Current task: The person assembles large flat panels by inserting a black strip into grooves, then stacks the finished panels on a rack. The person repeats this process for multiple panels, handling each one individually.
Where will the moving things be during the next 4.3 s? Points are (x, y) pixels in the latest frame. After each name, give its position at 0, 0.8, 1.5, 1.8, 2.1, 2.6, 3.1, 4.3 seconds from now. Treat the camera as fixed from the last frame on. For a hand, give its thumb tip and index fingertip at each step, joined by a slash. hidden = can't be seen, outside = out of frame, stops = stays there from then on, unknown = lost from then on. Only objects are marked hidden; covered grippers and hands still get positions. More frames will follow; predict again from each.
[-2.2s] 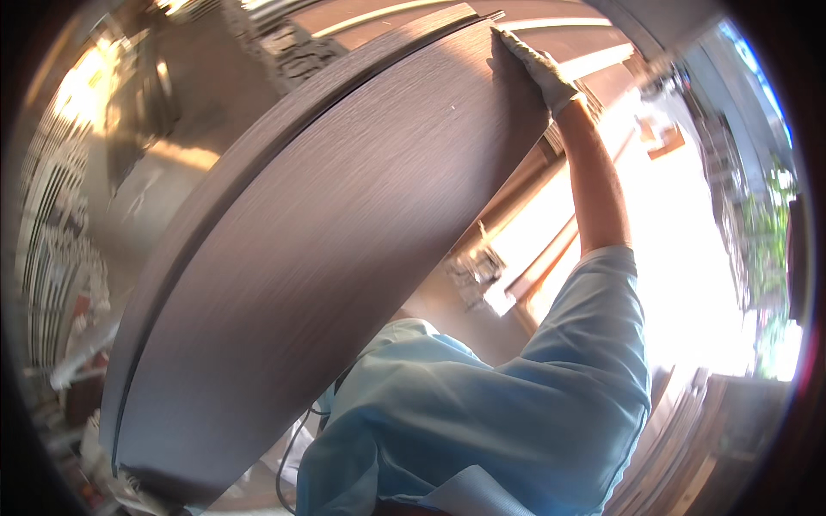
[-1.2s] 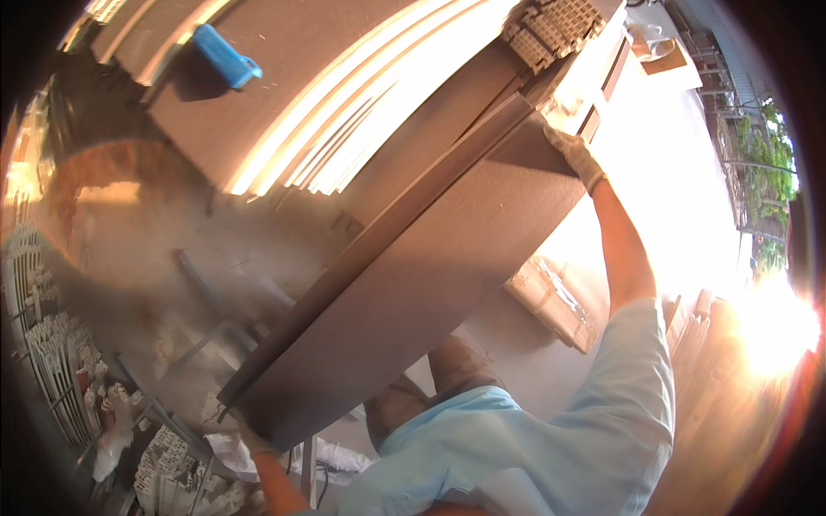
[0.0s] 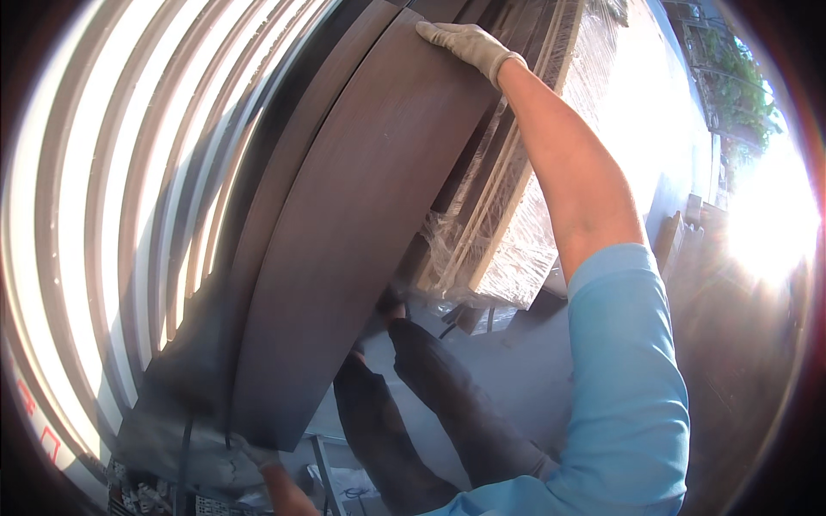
bunch of dark brown panels: (342, 219) (333, 180) (362, 130) (354, 136) (352, 152) (355, 144) (377, 86) (377, 86)
left hand: (229, 434)/(245, 414) (223, 399)/(240, 378) (251, 318)/(265, 307) (264, 295)/(272, 290) (271, 277)/(281, 285) (275, 250)/(279, 254) (288, 409)/(292, 401) (474, 500)/(478, 491)
right hand: (415, 28)/(420, 36) (375, 58)/(393, 29) (405, 267)/(411, 233) (408, 273)/(411, 243) (412, 274)/(413, 247) (409, 297)/(407, 270) (489, 396)/(487, 372) (480, 376)/(499, 358)

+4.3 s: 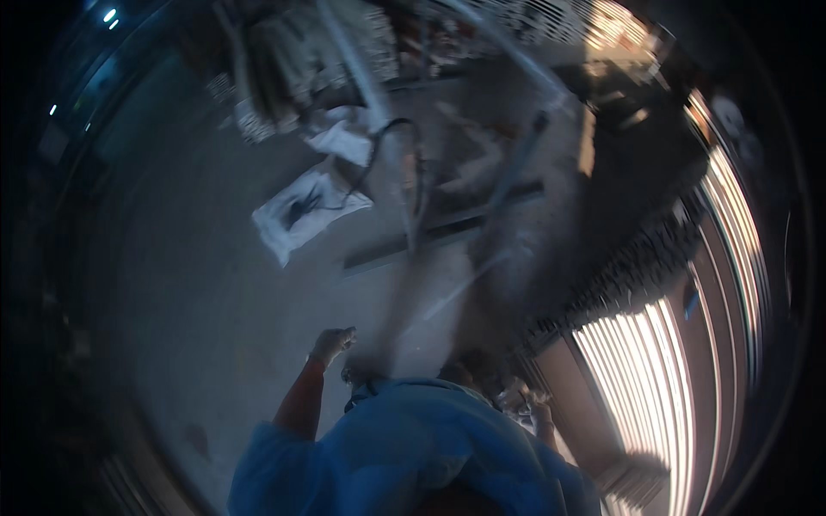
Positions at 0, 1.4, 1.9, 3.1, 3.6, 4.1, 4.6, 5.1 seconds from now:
left hand: (350, 331)/(350, 339) (234, 358)/(238, 359) (155, 255)/(158, 258) (141, 162)/(142, 164) (154, 153)/(155, 157) (156, 119)/(157, 122) (177, 85)/(177, 88) (192, 75)/(191, 78)
right hand: (527, 395)/(523, 404) (270, 197)/(273, 197) (246, 199)/(250, 205) (200, 138)/(199, 142) (204, 94)/(205, 97) (195, 98)/(195, 102) (203, 86)/(202, 89) (207, 81)/(207, 85)

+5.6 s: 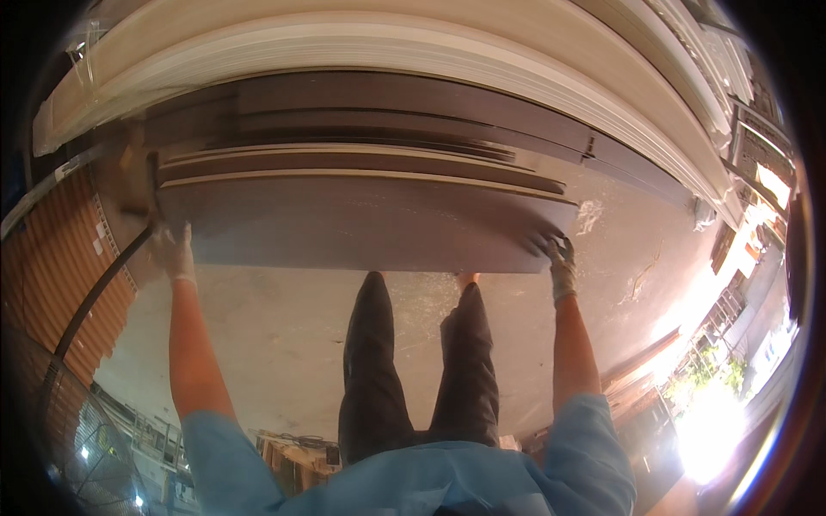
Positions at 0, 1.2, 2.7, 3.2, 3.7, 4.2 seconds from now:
bunch of dark brown panels: (368, 222) (518, 306) (332, 205) (349, 209) (426, 317) (570, 384)
left hand: (187, 223)/(164, 222) (308, 274)/(293, 263) (169, 195)/(161, 193) (158, 197)/(163, 198) (165, 240)/(171, 234) (399, 216)/(326, 177)
right hand: (550, 241)/(563, 237) (715, 324)/(713, 313) (583, 216)/(576, 215) (578, 206)/(564, 202) (584, 290)/(575, 294) (611, 369)/(597, 368)

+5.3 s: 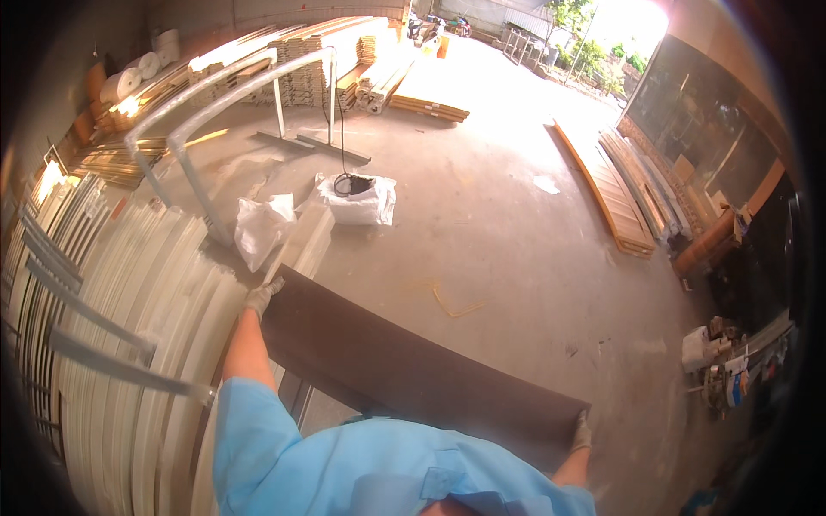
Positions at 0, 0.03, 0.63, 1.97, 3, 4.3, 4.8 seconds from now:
bunch of dark brown panels: (419, 377) (422, 369) (419, 232) (411, 110) (333, 72) (282, 58) (280, 66)
left hand: (280, 282)/(273, 286) (286, 275)/(279, 280) (290, 201)/(284, 216) (340, 89)/(333, 100) (339, 98)/(332, 108) (342, 66)/(347, 78) (349, 73)/(357, 86)
right hand: (580, 408)/(574, 422) (581, 400)/(576, 414) (559, 236)/(561, 257) (496, 110)/(497, 121) (327, 25)/(327, 28) (236, 55)/(230, 56) (250, 54)/(243, 57)

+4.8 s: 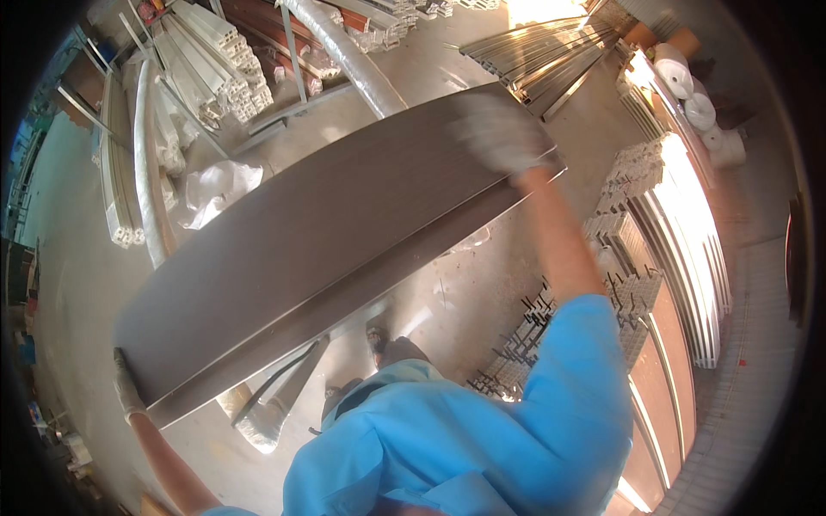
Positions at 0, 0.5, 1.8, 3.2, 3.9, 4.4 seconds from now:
bunch of dark brown panels: (329, 245) (249, 288) (296, 269) stops
left hand: (117, 351)/(126, 353) (120, 359)/(135, 353) (192, 467)/(196, 467) (80, 341)/(83, 343) (50, 255)/(52, 257) (51, 247)/(54, 251)
right hand: (467, 138)/(471, 116) (522, 297)/(520, 300) (191, 305)/(199, 285) (76, 229)/(79, 230) (83, 214)/(84, 217) (79, 162)/(81, 163)

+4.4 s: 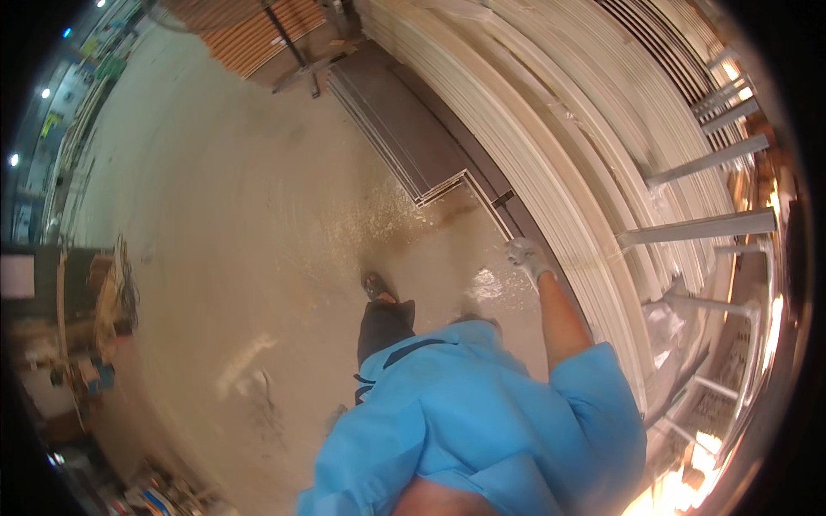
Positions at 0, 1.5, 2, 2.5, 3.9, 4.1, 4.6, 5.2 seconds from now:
bunch of dark brown panels: (396, 123) (396, 123) (396, 123) (391, 115) (423, 230) (443, 290) (527, 402) (567, 475)
left hand: (341, 399)/(346, 400) (372, 93)/(375, 84) (327, 63)/(325, 69) (337, 53)/(335, 60) (490, 87)/(483, 88) (551, 141)/(542, 136) (649, 323)/(642, 300) (658, 390)/(654, 369)
right hand: (505, 249)/(503, 249) (402, 144)/(420, 138) (456, 177)/(471, 192) (463, 203)/(465, 218) (395, 419)/(378, 419) (363, 460)/(350, 446) (349, 488)/(336, 471) outside

